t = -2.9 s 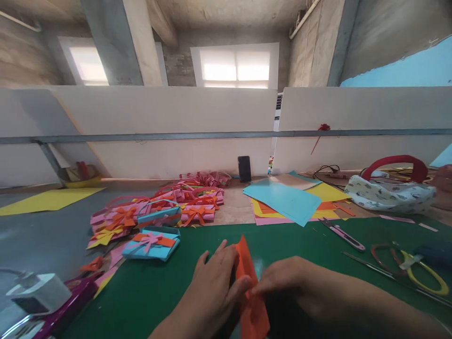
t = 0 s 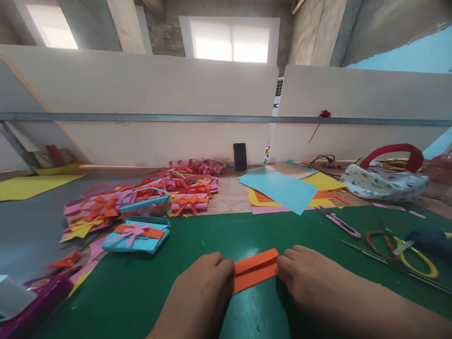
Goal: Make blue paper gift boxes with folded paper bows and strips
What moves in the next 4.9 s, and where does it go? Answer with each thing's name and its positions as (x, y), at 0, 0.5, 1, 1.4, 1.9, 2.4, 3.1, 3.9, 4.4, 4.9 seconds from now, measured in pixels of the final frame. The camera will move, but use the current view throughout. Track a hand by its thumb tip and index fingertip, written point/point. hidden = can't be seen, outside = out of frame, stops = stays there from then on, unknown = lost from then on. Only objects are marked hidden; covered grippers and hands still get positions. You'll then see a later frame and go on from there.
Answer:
orange paper strip: (247, 272) (245, 273) (239, 277) (249, 271) (243, 267) (245, 272) (251, 269) (252, 266) (252, 263) (250, 241)
left hand: (226, 279)/(227, 295) (229, 298)/(236, 305) (196, 308)/(213, 305) (226, 286)/(229, 308) (222, 267)/(227, 282) (224, 281)/(225, 284) (237, 279)/(237, 294) unknown
right hand: (285, 278)/(287, 287) (285, 278)/(283, 284) (283, 274)/(282, 281) (272, 269)/(275, 277) (263, 256)/(267, 260) (274, 253)/(270, 261) (266, 267)/(265, 276) (299, 228)/(292, 236) (279, 257)/(284, 268) (279, 240)/(269, 245)

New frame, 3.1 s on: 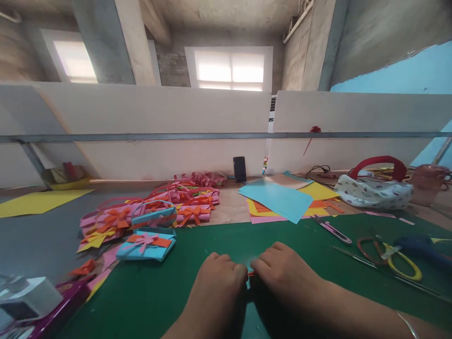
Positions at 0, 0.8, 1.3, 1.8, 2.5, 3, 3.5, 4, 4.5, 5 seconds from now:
orange paper strip: (250, 274) (251, 270) (251, 267) (249, 247) (258, 257) (248, 263) (252, 264) (245, 260) (245, 257) (251, 258)
right hand: (264, 272)/(263, 280) (294, 235)/(288, 242) (275, 261)/(279, 272) (275, 245)/(267, 250) (267, 249)/(260, 220) (268, 252)/(261, 249) (265, 260)/(266, 264) (267, 254)/(259, 250) (265, 257)/(266, 263) (274, 258)/(277, 267)

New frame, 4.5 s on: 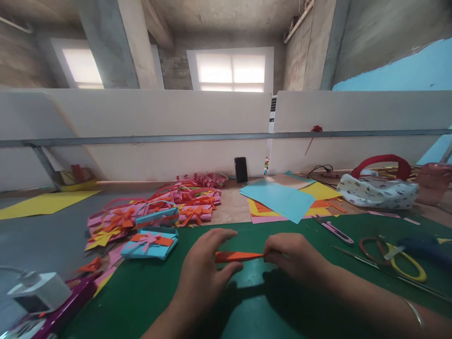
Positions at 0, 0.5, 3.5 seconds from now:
orange paper strip: (244, 256) (251, 257) outside
left hand: (240, 262)/(237, 247) (233, 249)/(231, 266) unknown
right hand: (265, 256)/(265, 262) (274, 257)/(277, 266) (303, 334)/outside

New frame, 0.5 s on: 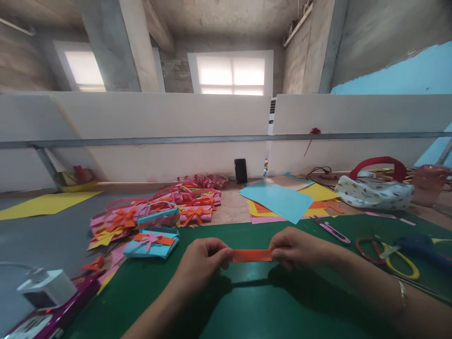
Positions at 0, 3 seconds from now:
orange paper strip: (250, 255) outside
right hand: (272, 255)/(275, 265) (299, 326)/(287, 338)

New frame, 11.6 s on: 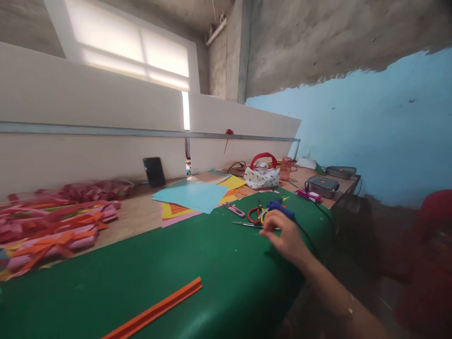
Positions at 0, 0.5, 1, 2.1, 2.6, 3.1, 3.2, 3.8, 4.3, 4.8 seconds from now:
orange paper strip: (154, 313) (154, 313) (156, 313) (170, 315) (172, 314) (159, 332) outside (162, 325) (165, 322) (165, 318)
blue hot glue gun: (281, 209) (280, 205) (279, 202) (213, 257) (187, 285) outside outside (140, 330) (177, 293) (220, 240)
right hand: (260, 231)/(260, 232) (278, 207)/(278, 202) (278, 205)/(272, 220) (215, 265)/(225, 288) (192, 292)/(205, 317) outside outside (152, 329)/outside (185, 298)/(203, 320) (228, 244)/(235, 258)

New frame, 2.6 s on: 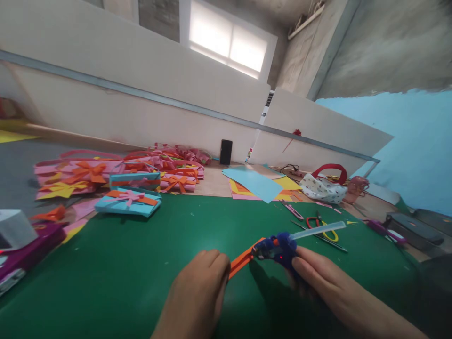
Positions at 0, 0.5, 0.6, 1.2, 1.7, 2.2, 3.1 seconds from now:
orange paper strip: (238, 264) (231, 270) (225, 277) (232, 268) (233, 267) (233, 264) (239, 258)
blue hot glue gun: (280, 250) (260, 269) (252, 276) (267, 261) (284, 251) (302, 230) (357, 236)
left hand: (224, 268)/(226, 285) (208, 286)/(229, 254) (206, 287)/(227, 251) (200, 286)/(223, 251) (204, 287)/(225, 256) (223, 278)/(231, 260) (225, 278)/(236, 278)
right hand: (289, 257)/(292, 282) (272, 273)/(279, 309) (263, 280)/(270, 315) (278, 265)/(281, 300) (292, 258)/(294, 282) (308, 236)/(307, 251) (269, 248)/(255, 245)

